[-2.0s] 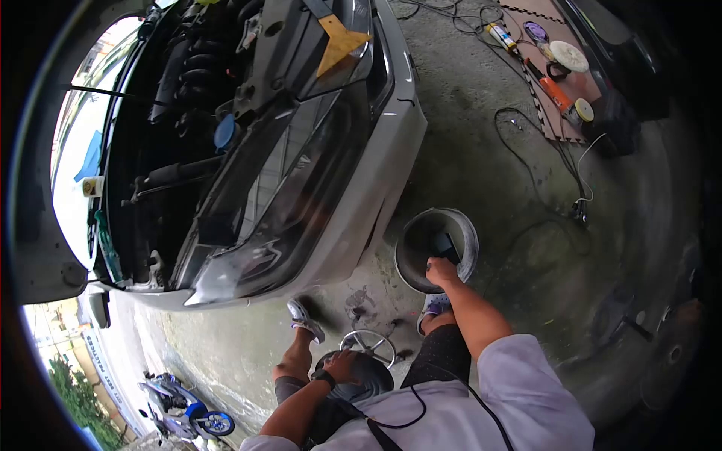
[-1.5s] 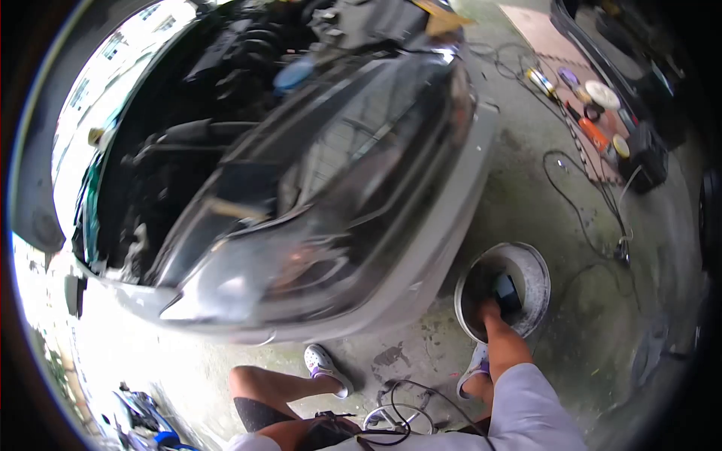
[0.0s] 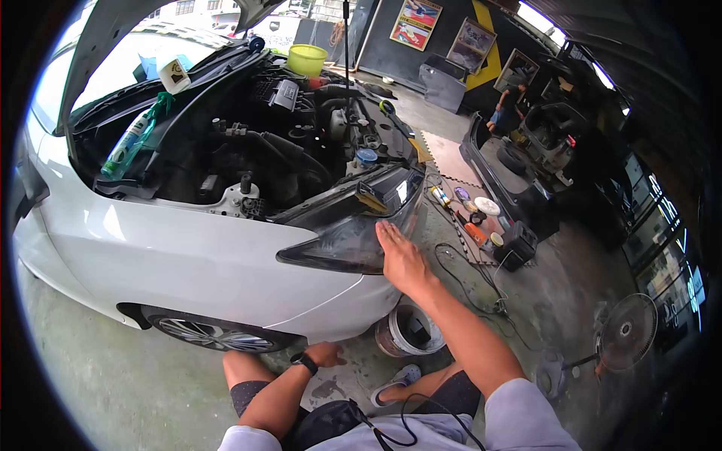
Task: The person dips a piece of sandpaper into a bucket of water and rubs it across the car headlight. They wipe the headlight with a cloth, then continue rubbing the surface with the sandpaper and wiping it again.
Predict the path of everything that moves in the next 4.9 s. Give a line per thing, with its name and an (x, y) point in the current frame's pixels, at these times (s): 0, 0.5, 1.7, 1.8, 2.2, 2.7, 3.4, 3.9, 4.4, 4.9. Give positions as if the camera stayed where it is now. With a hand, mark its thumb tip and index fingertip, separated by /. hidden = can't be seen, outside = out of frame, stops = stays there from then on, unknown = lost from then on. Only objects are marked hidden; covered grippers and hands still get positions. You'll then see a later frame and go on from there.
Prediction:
left hand: (344, 361)/(340, 350) (344, 359)/(339, 347) (310, 142)/(306, 134) (313, 147)/(310, 139) (312, 146)/(309, 135) (313, 154)/(310, 141) (311, 158)/(306, 144) stops
right hand: (390, 245)/(380, 220) (376, 266)/(366, 241) (370, 252)/(366, 226) (365, 251)/(361, 224) (366, 261)/(353, 233) (374, 246)/(363, 219) (359, 267)/(346, 237) (364, 248)/(353, 222) (360, 263)/(347, 235) (351, 257)/(334, 232)

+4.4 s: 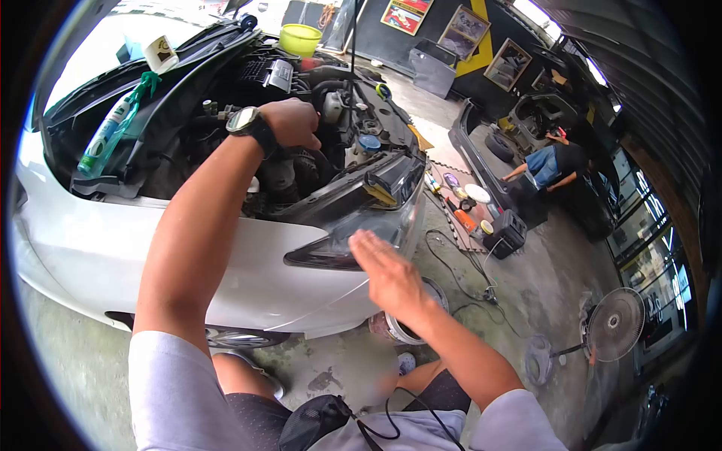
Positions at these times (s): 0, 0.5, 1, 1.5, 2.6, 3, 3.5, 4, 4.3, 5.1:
right hand: (372, 261)/(358, 232) (362, 256)/(345, 228) (359, 258)/(342, 230) (357, 261)/(339, 233) (355, 265)/(339, 238) (366, 246)/(353, 222) (357, 255)/(339, 230) (354, 255)/(341, 227) (356, 251)/(340, 226) (351, 260)/(339, 230)

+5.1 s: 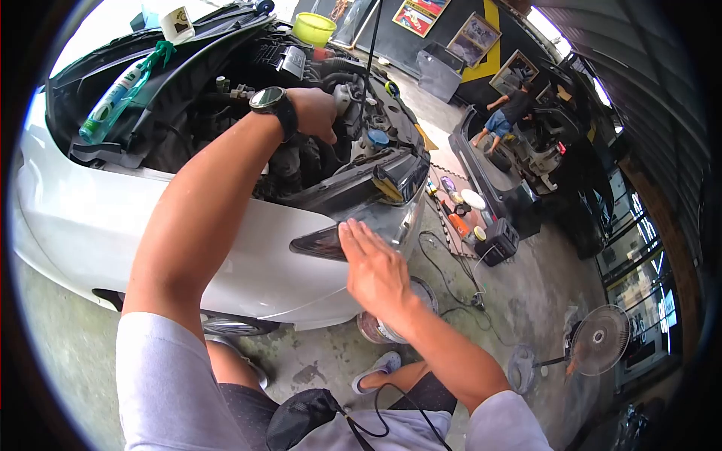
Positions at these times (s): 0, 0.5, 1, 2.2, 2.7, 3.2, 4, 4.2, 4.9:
right hand: (357, 252)/(347, 221) (358, 253)/(350, 222) (352, 249)/(348, 218) (366, 240)/(359, 212) (364, 239)/(357, 211) (359, 251)/(351, 222) (391, 244)/(388, 213) (383, 256)/(377, 226) (375, 240)/(373, 211)

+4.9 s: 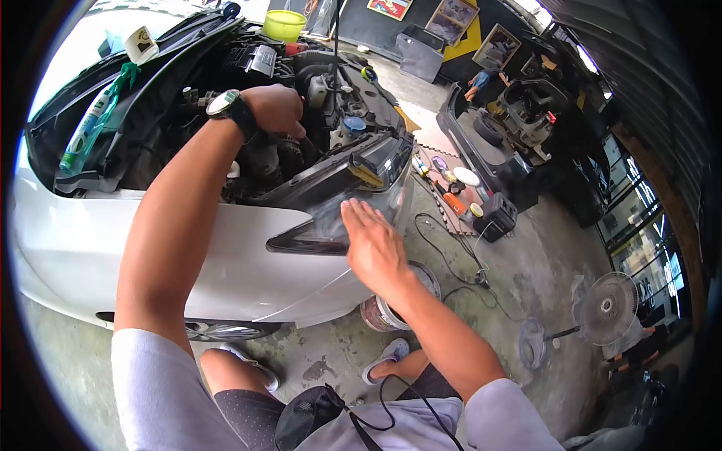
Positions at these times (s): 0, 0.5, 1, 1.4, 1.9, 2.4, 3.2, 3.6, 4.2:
right hand: (355, 230)/(350, 200) (337, 250)/(330, 219) (344, 241)/(341, 212) (340, 253)/(329, 221) (372, 237)/(367, 206) (383, 236)/(376, 207) (376, 233)/(367, 205) (383, 235)/(369, 208) (395, 213)/(384, 197)

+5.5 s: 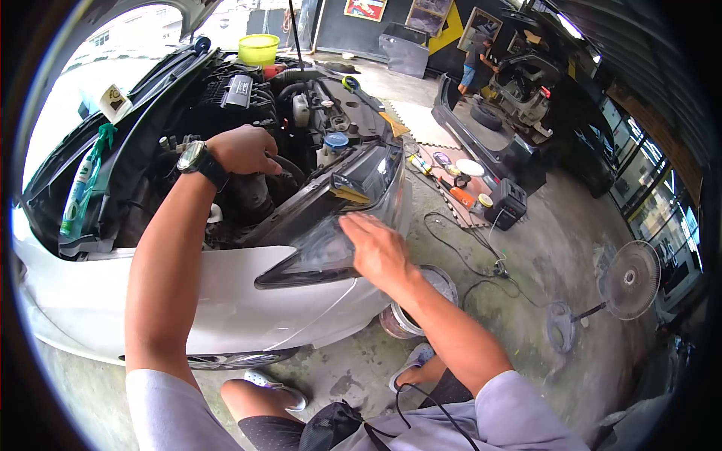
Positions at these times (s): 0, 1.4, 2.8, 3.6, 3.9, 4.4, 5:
left hand: (275, 169)/(268, 151) (276, 170)/(269, 152) (279, 168)/(270, 152) (277, 172)/(270, 155) (276, 172)/(268, 154) (275, 170)/(269, 153) (277, 151)/(274, 138)
right hand: (358, 236)/(345, 215) (364, 268)/(348, 241) (345, 261)/(330, 231) (334, 267)/(326, 236) (344, 262)/(335, 231) (360, 257)/(350, 229) (475, 276)/(473, 256)

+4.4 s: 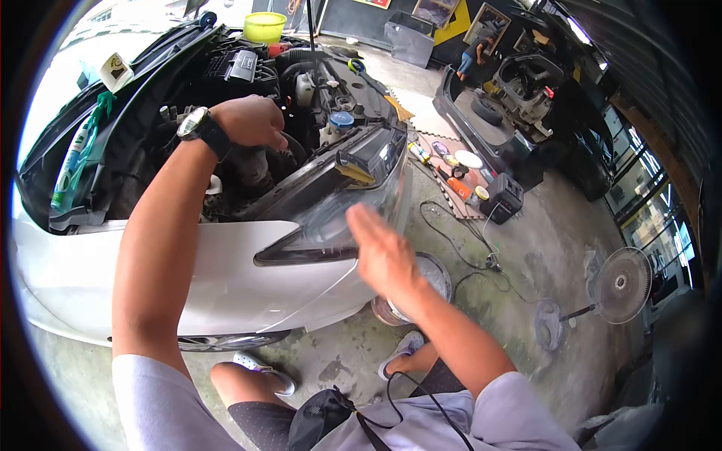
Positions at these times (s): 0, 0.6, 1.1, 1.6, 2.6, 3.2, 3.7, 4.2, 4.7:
dark gray sandpaper piece: hidden (468, 258) (479, 262) (490, 262) (463, 265) (454, 267) (446, 263) (452, 263) (459, 262)
dark cloth with green trim: hidden hidden (448, 283) (392, 312) (457, 228) (351, 212) (398, 218) (375, 183) (364, 149)
left hand: (280, 144)/(274, 127) (284, 123)/(281, 111) (444, 286)/(439, 281) (388, 322)/(385, 318) (459, 201)/(453, 199) (324, 217)/(306, 205) (381, 224)/(383, 213) (363, 180)/(361, 163) (371, 122)/(372, 114)
right hand: (364, 237)/(355, 208) (472, 265)/(472, 245) (484, 264)/(482, 254) (492, 268)/(489, 257) (468, 268)/(465, 257) (459, 267)/(455, 256) (451, 263)/(447, 252) (457, 264)/(453, 253) (464, 263)/(458, 252)

